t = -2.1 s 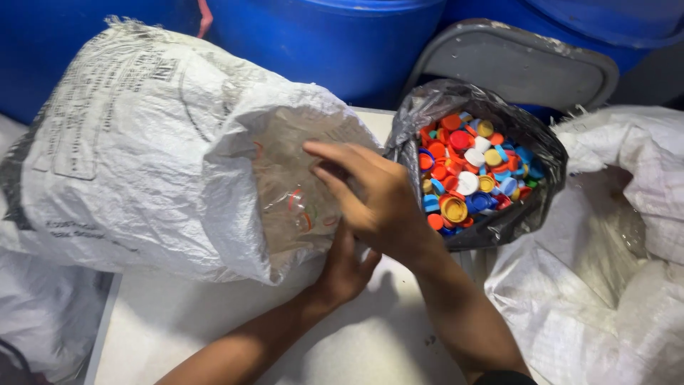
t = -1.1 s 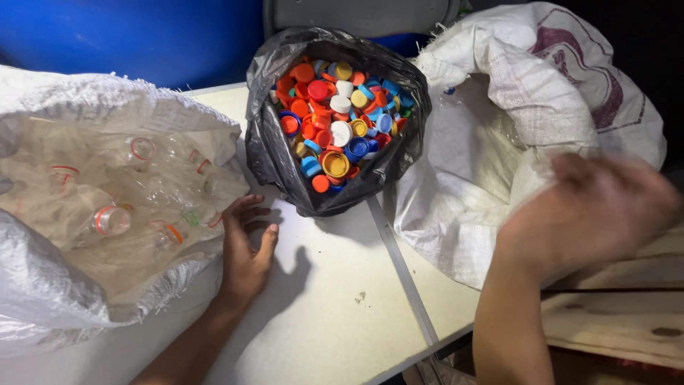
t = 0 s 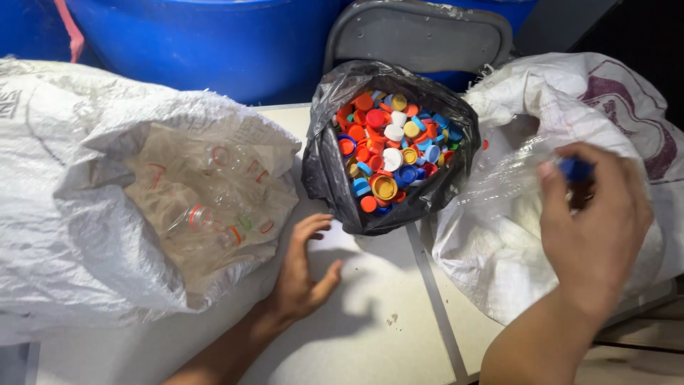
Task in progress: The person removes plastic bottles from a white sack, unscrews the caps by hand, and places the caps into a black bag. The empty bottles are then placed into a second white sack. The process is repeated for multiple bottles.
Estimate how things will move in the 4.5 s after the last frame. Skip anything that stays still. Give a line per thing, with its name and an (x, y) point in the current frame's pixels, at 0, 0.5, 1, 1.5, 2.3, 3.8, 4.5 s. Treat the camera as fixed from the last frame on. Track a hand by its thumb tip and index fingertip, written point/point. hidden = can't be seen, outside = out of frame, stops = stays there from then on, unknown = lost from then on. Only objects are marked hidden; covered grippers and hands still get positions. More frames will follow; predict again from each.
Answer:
clear crumpled plastic bottle: (508, 176) (379, 310) (348, 289) (333, 267) (340, 245) (249, 185) hidden
blue bottle cap: (575, 169) (423, 266) (398, 260) hidden hidden hidden hidden
left hand: (338, 260)/(322, 220) outside outside/(386, 340) (332, 287)/(316, 250) (327, 261)/(312, 235) (293, 235)/(288, 206) (309, 241)/(291, 212)
right hand: (553, 165)/(575, 156) (407, 279)/(412, 253) (382, 273)/(390, 244) (356, 219)/(369, 218) (347, 204)/(365, 212) (293, 195)/(285, 165) (193, 169)/(165, 157)

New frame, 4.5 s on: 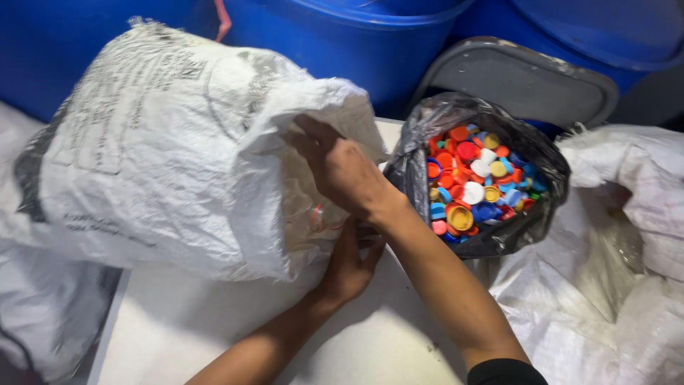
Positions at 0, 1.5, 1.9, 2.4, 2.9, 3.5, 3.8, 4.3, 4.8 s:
small clear plastic bottle: hidden (472, 248) (409, 218) (406, 236) (410, 248) (410, 258) (402, 246) stops
red-orange bottle cap: hidden hidden (425, 195) (447, 212) hidden hidden hidden hidden (525, 157)
left hand: (382, 242)/(370, 211) (392, 263)/(405, 245) (383, 262)/(375, 227) (392, 274)/(384, 245) (394, 264)/(393, 237) (379, 248)/(389, 251) (368, 243)/(384, 236) (380, 244)/(383, 258) (379, 242)/(382, 257)
right hand: (310, 152)/(292, 136) (466, 249)/(480, 227) (394, 286)/(381, 241) (437, 222)/(443, 207) (443, 219)/(454, 228) (442, 222)/(444, 212) (437, 223)/(441, 226) (434, 222)/(437, 217) (519, 193)/(523, 159)

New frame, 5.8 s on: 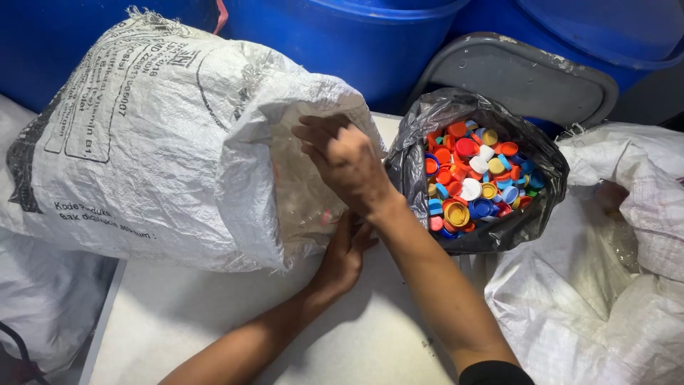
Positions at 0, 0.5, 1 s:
left hand: (366, 223)/(366, 203) (360, 225)/(372, 216) (375, 238)/(376, 224)
right hand: (304, 147)/(297, 129) (354, 180)/(350, 147) (339, 225)/(355, 166)

